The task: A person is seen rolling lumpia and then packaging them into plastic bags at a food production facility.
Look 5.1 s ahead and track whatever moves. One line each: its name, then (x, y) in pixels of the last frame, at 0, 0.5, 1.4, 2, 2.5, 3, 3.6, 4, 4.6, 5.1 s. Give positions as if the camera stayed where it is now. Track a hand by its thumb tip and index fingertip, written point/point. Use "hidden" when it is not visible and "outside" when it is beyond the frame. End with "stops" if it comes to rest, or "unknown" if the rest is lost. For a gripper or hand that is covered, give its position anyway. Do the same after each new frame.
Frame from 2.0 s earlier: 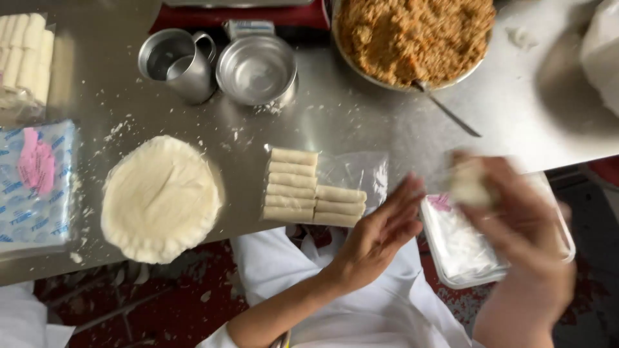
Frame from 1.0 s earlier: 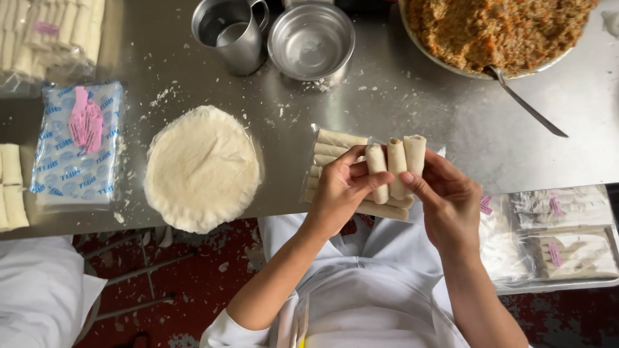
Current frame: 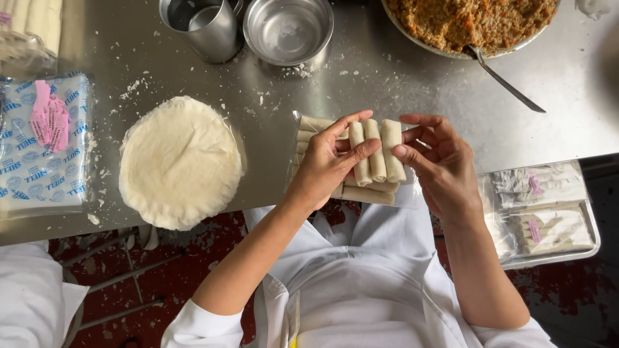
bunch of three lumpia rolls: (376, 151) (376, 171) (380, 189) (475, 185) (442, 150) (409, 155) (383, 135) (382, 121) (378, 118) (378, 118)
clear plastic bag of lumpia: (339, 164) (339, 164) (339, 164) (341, 161) (353, 171) (352, 170) (355, 157) (359, 149) (362, 137) (361, 140)
left hand: (376, 141)/(369, 111) (381, 185)/(383, 153) (360, 184)/(360, 175) (419, 155)/(430, 160) (412, 122)/(428, 133) (433, 118)/(430, 124) (428, 115)/(423, 114) (424, 106)/(418, 101) (362, 101)/(369, 73) (382, 179)/(373, 130)
right hand: (397, 146)/(407, 118) (394, 179)/(401, 162) (391, 205)/(391, 162) (500, 192)/(489, 165) (456, 157)/(459, 134) (422, 168)/(430, 146) (403, 152)/(404, 140) (418, 140)/(433, 102) (445, 133)/(451, 98) (435, 147)/(437, 107)

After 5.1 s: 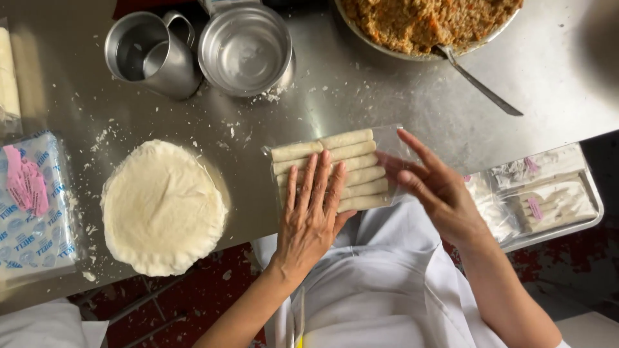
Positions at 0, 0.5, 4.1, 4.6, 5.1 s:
clear plastic bag of lumpia: (334, 174) (325, 177) hidden outside outside
left hand: (361, 210)/(343, 164) (376, 138)/(385, 129) (340, 185)/(313, 143) (342, 186)/(315, 144) (342, 195)/(318, 155)
right hand: (408, 176)/(407, 130) (407, 210)/(416, 157) unknown

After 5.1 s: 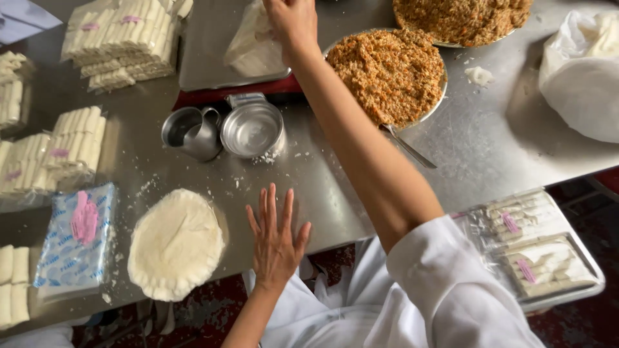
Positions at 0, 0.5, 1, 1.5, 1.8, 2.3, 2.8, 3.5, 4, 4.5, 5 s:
clear plastic bag of lumpia: (255, 46) (301, 212) (302, 215) (302, 215) (302, 215) (302, 215) (313, 223) (295, 208) (304, 212) (377, 269) (574, 273)
pink paper label: hidden hidden hidden (451, 231) (443, 248) (414, 269) (371, 207) (319, 209) (322, 211) (397, 293) (554, 281)
left hand: (308, 222)/(288, 190) (330, 243)/(323, 214) (388, 284)/(403, 279) (392, 280)/(400, 273) (430, 259)/(433, 249) (410, 268)/(411, 268) (351, 195)/(355, 198) (310, 197)/(312, 184) (340, 259)/(352, 243) (401, 295)/(395, 275) (445, 277)/(446, 265)
right hand: (268, 2)/(282, 12) (347, 199)/(350, 205) (455, 241)/(455, 236) (450, 233)/(451, 232) (448, 249)/(446, 247) (417, 269)/(416, 266) (372, 206)/(383, 180) (318, 208)/(334, 156) (361, 233)/(366, 215) (474, 292)/(446, 278) (567, 278)/(588, 277)

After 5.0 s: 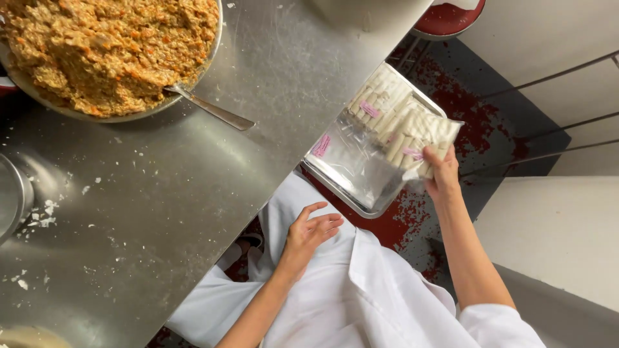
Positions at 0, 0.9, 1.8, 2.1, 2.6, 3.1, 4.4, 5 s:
clear plastic bag of lumpia: (423, 142) (410, 131) hidden hidden hidden hidden (351, 216) (351, 216)
pink paper label: (413, 154) (400, 142) stops
thin lumpia wrapper: outside outside outside outside outside outside (138, 282) (126, 290)
left hand: (329, 220)/(327, 202) (293, 243)/(295, 229) outside outside outside outside outside outside/(120, 339)
right hand: (420, 147)/(433, 135) (421, 136)/(429, 141) outside outside outside outside outside/(1, 340) outside

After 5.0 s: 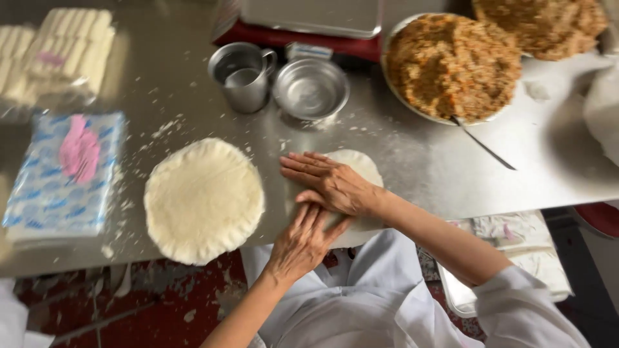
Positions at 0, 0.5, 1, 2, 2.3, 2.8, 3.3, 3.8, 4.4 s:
metal fork: (483, 145) (469, 123) (539, 108) (509, 86) (464, 126) (388, 216) (368, 207) (486, 133) (478, 140)
portion of orange filling: hidden hidden hidden (471, 72) (428, 118) (336, 217) (340, 219) (344, 217) hidden
left hand: (331, 232)/(355, 212) (336, 244)/(337, 193) (335, 245)/(349, 197) (347, 241)/(347, 201) (336, 244)/(314, 202) (334, 238)/(310, 202) (338, 234)/(324, 197) (340, 235)/(334, 235) (327, 220)/(332, 198)
right hand: (296, 196)/(287, 161) (477, 135)/(481, 133) (551, 122)/(560, 123) (513, 96)/(517, 84) (476, 138)/(475, 123) (417, 213)/(400, 202) (399, 209)/(379, 198) (517, 153)/(494, 141) (340, 221)/(328, 206)

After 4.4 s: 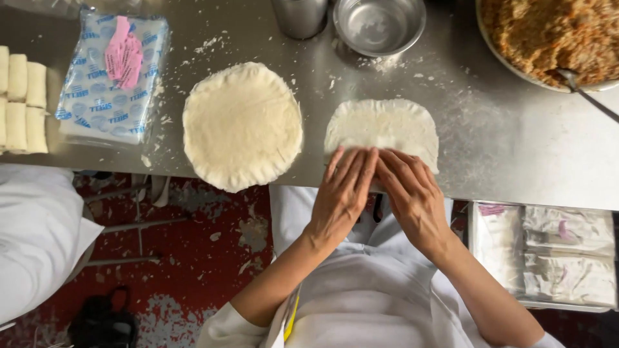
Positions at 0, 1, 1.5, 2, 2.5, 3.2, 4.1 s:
thin lumpia wrapper: (381, 137) (379, 132) (392, 129) (377, 127) (376, 129) (371, 128) (377, 128)
left hand: (363, 173)/(376, 149) (338, 158)/(337, 156) (370, 162)/(380, 145) (368, 168)/(384, 145) (375, 171)/(384, 141) (378, 175)/(383, 143) (361, 157)/(371, 143)
right hand: (379, 177)/(369, 157) (357, 158)/(352, 131) (421, 161)/(404, 142) (394, 157)/(384, 149) (359, 73)/(365, 43) (379, 151)/(363, 104) (380, 153)/(381, 142)

